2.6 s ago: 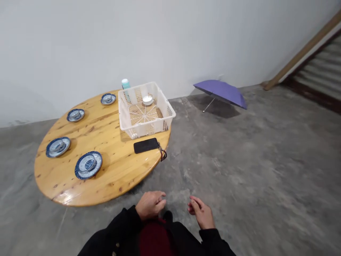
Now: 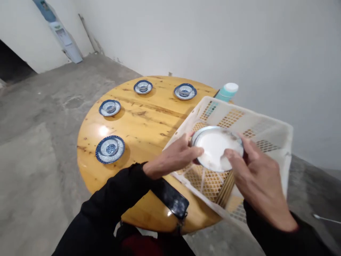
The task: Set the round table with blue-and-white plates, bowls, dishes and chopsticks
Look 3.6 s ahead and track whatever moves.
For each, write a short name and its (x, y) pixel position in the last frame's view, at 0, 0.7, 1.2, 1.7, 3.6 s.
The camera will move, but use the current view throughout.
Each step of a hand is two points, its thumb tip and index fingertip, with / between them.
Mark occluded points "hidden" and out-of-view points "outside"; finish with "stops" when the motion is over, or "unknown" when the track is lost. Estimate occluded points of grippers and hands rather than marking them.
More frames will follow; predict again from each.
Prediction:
small white dish: (217, 148) (63, 231) (73, 185) (87, 155) (144, 113)
left hand: (206, 152)/(208, 141) (52, 237)/(72, 217) (65, 186)/(82, 177) (80, 154)/(94, 149) (139, 110)/(143, 111)
right hand: (230, 150)/(225, 134) (79, 226)/(84, 208) (86, 185)/(90, 173) (96, 159)/(104, 151) (147, 118)/(149, 119)

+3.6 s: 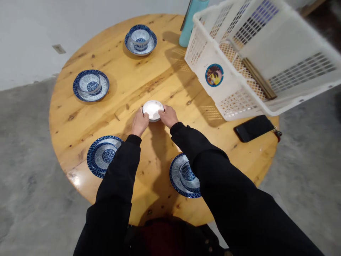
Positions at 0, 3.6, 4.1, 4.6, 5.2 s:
small white dish: (153, 110) (228, 159) (227, 166) stops
small white dish: hidden (161, 109) (161, 109) (152, 111) (161, 120)
left hand: (146, 114)/(147, 110) (211, 143)/(207, 140) (150, 119)/(150, 121) (146, 113)/(146, 111) (150, 130)/(149, 122)
right hand: (159, 111)/(158, 110) (236, 163)/(230, 158) (253, 146)/(245, 145) (168, 118)/(166, 117) (167, 124)/(166, 122)

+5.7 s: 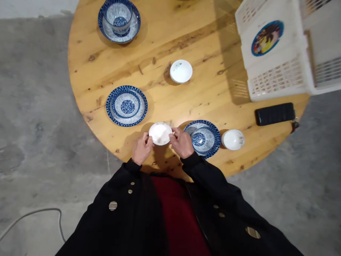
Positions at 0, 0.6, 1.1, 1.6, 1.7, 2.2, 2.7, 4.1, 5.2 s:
small white dish: (160, 133) (155, 129) (155, 129) stops
left hand: (151, 137)/(152, 140) (146, 131)/(147, 131) (145, 130)/(146, 130) (141, 132)/(143, 132) (139, 136)/(141, 136) (150, 169)/(151, 167) (149, 199)/(150, 194) (63, 118)/(72, 118) (82, 51)/(86, 57)
right hand: (169, 135)/(167, 131) (163, 133)/(162, 129) (161, 133)/(162, 129) (164, 146)/(163, 144) (162, 153)/(161, 151) (173, 184)/(171, 179) (166, 202)/(164, 192) (126, 126)/(131, 125) (112, 78)/(119, 83)

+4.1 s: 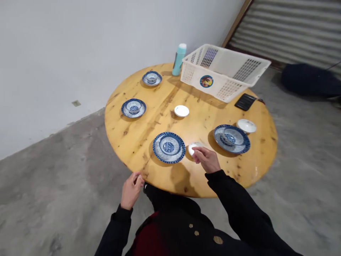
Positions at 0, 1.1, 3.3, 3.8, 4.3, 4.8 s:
small white dish: (182, 111) (182, 111) (183, 110) (180, 110) (174, 107) (143, 127)
left hand: (141, 176)/(143, 175) (128, 128)/(129, 131) (175, 109)/(178, 106) unknown
right hand: (194, 151)/(192, 151) (168, 127)/(170, 128) (186, 113)/(185, 115) (182, 111)/(182, 114) (174, 113)/(174, 116) (145, 130)/(145, 132)

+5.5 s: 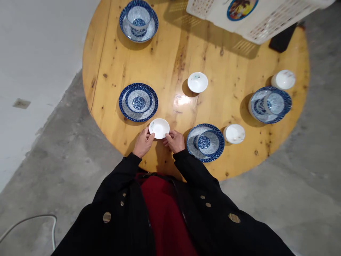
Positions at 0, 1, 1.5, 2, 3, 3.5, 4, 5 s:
small white dish: (198, 82) (198, 82) (198, 82) (197, 77) (129, 53) (126, 52) (127, 53) (127, 41)
left hand: (154, 134)/(155, 129) (154, 132)/(152, 124) (150, 128)/(148, 119) (170, 110)/(171, 103) (128, 65)/(129, 67) (125, 64)/(127, 65) (122, 61)/(125, 64) (110, 58)/(113, 65)
right hand: (165, 134)/(165, 135) (167, 133)/(165, 133) (184, 117)/(184, 115) (194, 87)/(193, 86) (144, 68)/(143, 63) (140, 66)/(138, 61) (141, 68)/(139, 64) (148, 64)/(148, 58)

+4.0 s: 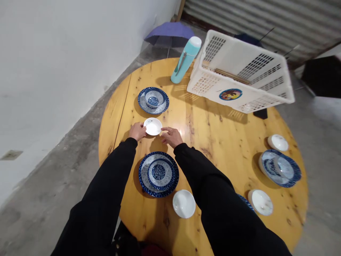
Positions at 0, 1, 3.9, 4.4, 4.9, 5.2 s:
small white dish: (152, 127) (155, 120) stops
left hand: (145, 128)/(146, 129) (136, 130)/(137, 133) outside outside outside outside
right hand: (163, 135)/(159, 130) (179, 143)/(176, 135) outside unknown

